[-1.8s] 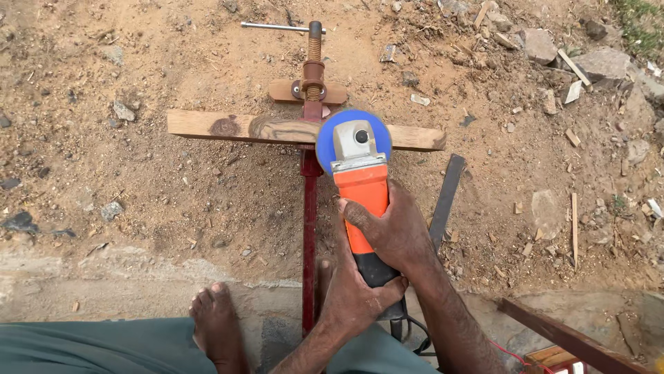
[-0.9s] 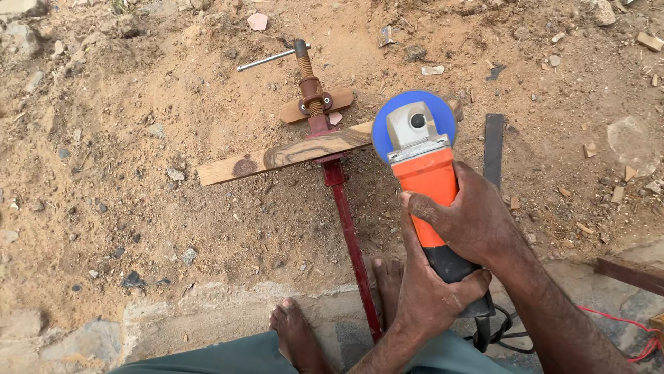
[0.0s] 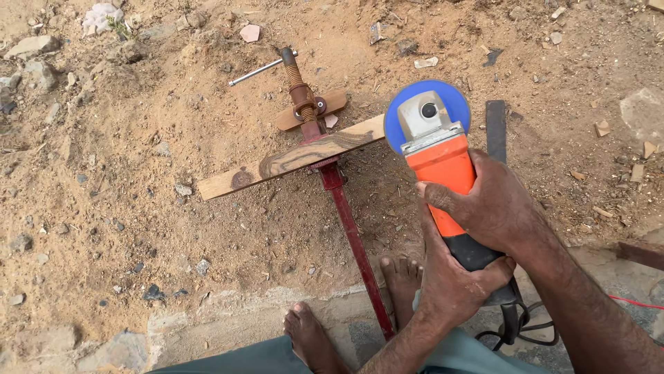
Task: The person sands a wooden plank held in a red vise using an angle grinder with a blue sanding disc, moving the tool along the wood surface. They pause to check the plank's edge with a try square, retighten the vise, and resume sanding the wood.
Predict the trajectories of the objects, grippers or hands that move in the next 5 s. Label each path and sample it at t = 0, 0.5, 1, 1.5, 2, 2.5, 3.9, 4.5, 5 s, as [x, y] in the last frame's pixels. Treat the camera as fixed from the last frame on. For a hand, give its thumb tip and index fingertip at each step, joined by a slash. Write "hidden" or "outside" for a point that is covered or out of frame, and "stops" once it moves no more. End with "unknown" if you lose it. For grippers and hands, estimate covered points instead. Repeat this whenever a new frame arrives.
orange angle grinder with blue disc: [448, 178] [380, 192] [448, 162] [430, 172] [437, 163] [376, 188] [365, 204] [439, 183] [454, 183]
left hand: [511, 260]/[421, 187] [445, 261]/[362, 206] [509, 247]/[417, 181] [491, 254]/[400, 186] [504, 246]/[412, 183] [448, 256]/[363, 207] [437, 269]/[359, 220] [500, 262]/[416, 199] [507, 270]/[429, 199]
right hand: [420, 193]/[440, 170] [358, 207]/[376, 181] [428, 175]/[440, 159] [411, 188]/[422, 168] [419, 177]/[433, 160] [356, 209]/[369, 176] [349, 222]/[367, 190] [419, 199]/[434, 176] [431, 197]/[445, 175]

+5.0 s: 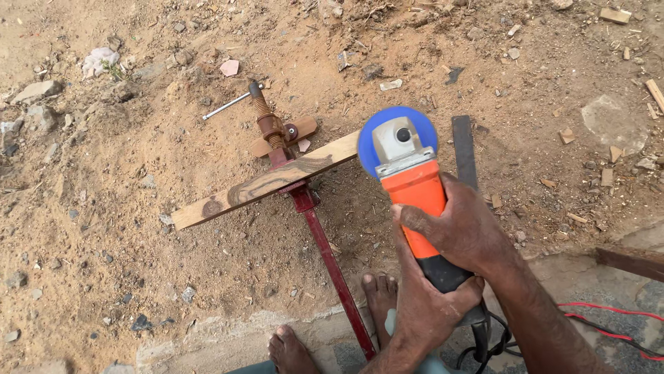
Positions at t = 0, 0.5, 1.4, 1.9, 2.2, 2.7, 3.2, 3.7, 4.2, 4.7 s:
orange angle grinder with blue disc: [419, 196] [389, 207] [480, 181] [439, 184] [472, 171] [398, 193] [444, 181] [481, 177] [407, 196] [461, 180]
left hand: [474, 281]/[400, 214] [461, 279]/[381, 226] [533, 258]/[447, 193] [504, 240]/[439, 187] [530, 231]/[465, 170] [471, 248]/[399, 206] [503, 236]/[449, 190] [530, 234]/[469, 177] [469, 256]/[424, 213] [516, 241]/[461, 186]
right hand: [395, 212]/[413, 189] [369, 223]/[386, 196] [470, 176]/[465, 170] [416, 192]/[428, 174] [456, 170]/[464, 163] [384, 206]/[392, 187] [422, 185]/[425, 173] [465, 164]/[461, 165] [383, 208]/[397, 184] [432, 180]/[442, 170]

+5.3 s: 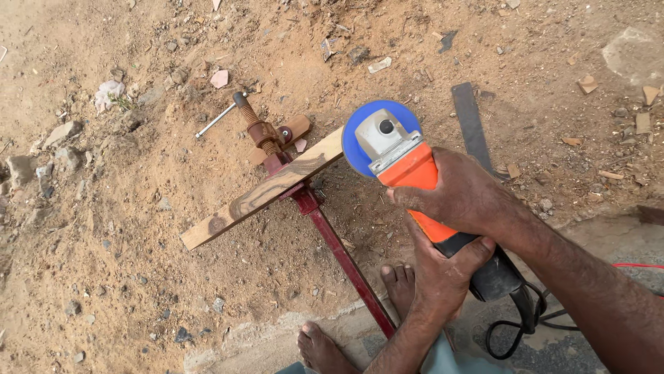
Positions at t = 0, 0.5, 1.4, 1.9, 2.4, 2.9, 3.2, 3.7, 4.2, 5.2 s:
orange angle grinder with blue disc: [418, 184] [450, 166] [435, 177] [495, 146] [429, 162] [499, 131] [457, 145] [461, 143] [506, 130] [470, 153]
left hand: [487, 239]/[426, 192] [517, 219]/[459, 173] [506, 230]/[447, 188] [557, 201]/[483, 146] [509, 209]/[442, 171] [564, 182]/[464, 131] [530, 204]/[446, 152] [533, 193]/[451, 151] [567, 195]/[484, 141] [536, 205]/[472, 166]
right hand: [391, 198]/[407, 173] [425, 170]/[440, 162] [408, 189]/[422, 171] [479, 138]/[483, 138] [406, 173]/[419, 154] [484, 116]/[485, 121] [438, 149]/[446, 136] [437, 142]/[443, 137] [489, 117]/[491, 123] [449, 145]/[447, 146]

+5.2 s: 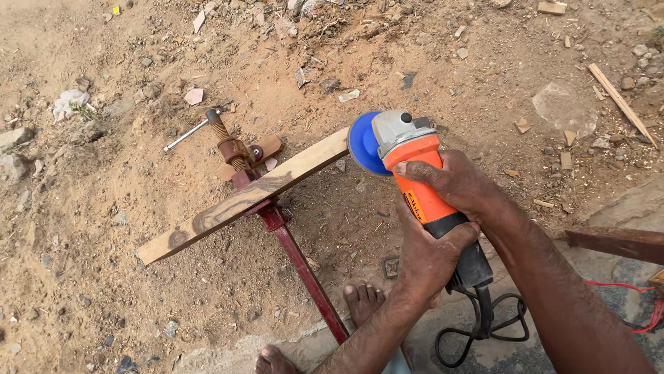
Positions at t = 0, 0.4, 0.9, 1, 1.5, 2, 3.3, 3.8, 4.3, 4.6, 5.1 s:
orange angle grinder with blue disc: [421, 180] [393, 186] [383, 188] [394, 184] [415, 181] [356, 211] [436, 173] [388, 194] [441, 163] [350, 205] [429, 163]
left hand: [475, 227]/[424, 192] [450, 235]/[403, 194] [442, 237]/[391, 196] [451, 232]/[401, 194] [469, 235]/[423, 188] [416, 261]/[379, 224] [487, 226]/[429, 175] [449, 242]/[401, 204] [494, 215]/[430, 172] [417, 250]/[367, 214] [487, 207]/[420, 173]
right hand: [403, 171]/[403, 173] [372, 185]/[377, 178] [361, 193]/[373, 186] [374, 182]/[378, 177] [392, 179]/[398, 172] [336, 224]/[356, 205] [420, 165]/[421, 160] [366, 202]/[374, 189] [424, 155]/[427, 160] [330, 217]/[339, 191] [417, 152]/[417, 159]

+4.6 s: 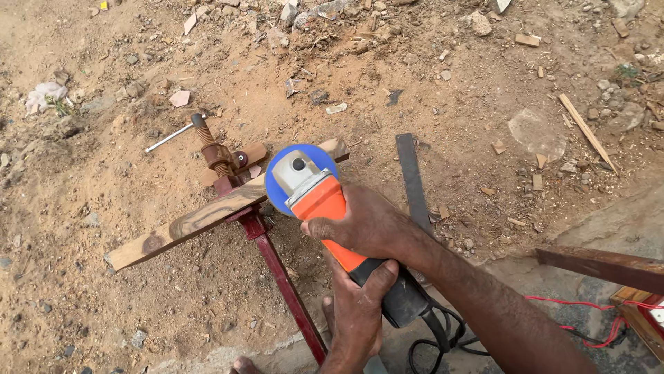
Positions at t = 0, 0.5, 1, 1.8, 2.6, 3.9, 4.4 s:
orange angle grinder with blue disc: [330, 218] [408, 180] [331, 220] [424, 181] [258, 240] [270, 244] [238, 257]
left hand: [393, 266]/[346, 228] [461, 226]/[399, 190] [390, 276]/[354, 230] [460, 248]/[402, 185] [291, 291]/[260, 239] [297, 310]/[292, 244] [277, 304]/[251, 256]
right hand: [309, 230]/[320, 204] [397, 169]/[397, 176] [312, 235]/[325, 217] [412, 173]/[421, 175] [232, 249]/[255, 229] [247, 257]/[270, 236] [211, 270]/[236, 244]

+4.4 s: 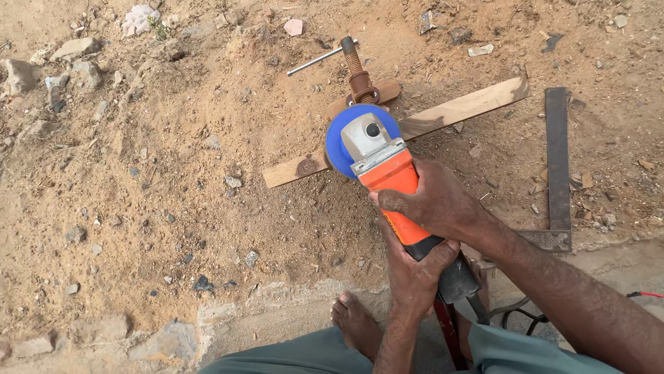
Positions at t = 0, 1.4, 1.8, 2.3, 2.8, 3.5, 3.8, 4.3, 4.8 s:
orange angle grinder with blue disc: [398, 192] [395, 191] [420, 187] [409, 186] [424, 184] [392, 183] [392, 188] [420, 181] [457, 168]
left hand: [458, 241]/[403, 194] [454, 242]/[401, 198] [479, 247]/[422, 196] [470, 242]/[412, 195] [484, 242]/[431, 198] [453, 230]/[392, 188] [451, 237]/[395, 196] [480, 242]/[425, 193] [517, 231]/[465, 183]
right hand: [374, 200]/[384, 180] [375, 201]/[385, 184] [400, 200]/[421, 184] [386, 197]/[406, 179] [401, 199]/[427, 177] [370, 193]/[378, 173] [371, 200]/[385, 181] [400, 195]/[420, 183] [436, 183]/[459, 168]

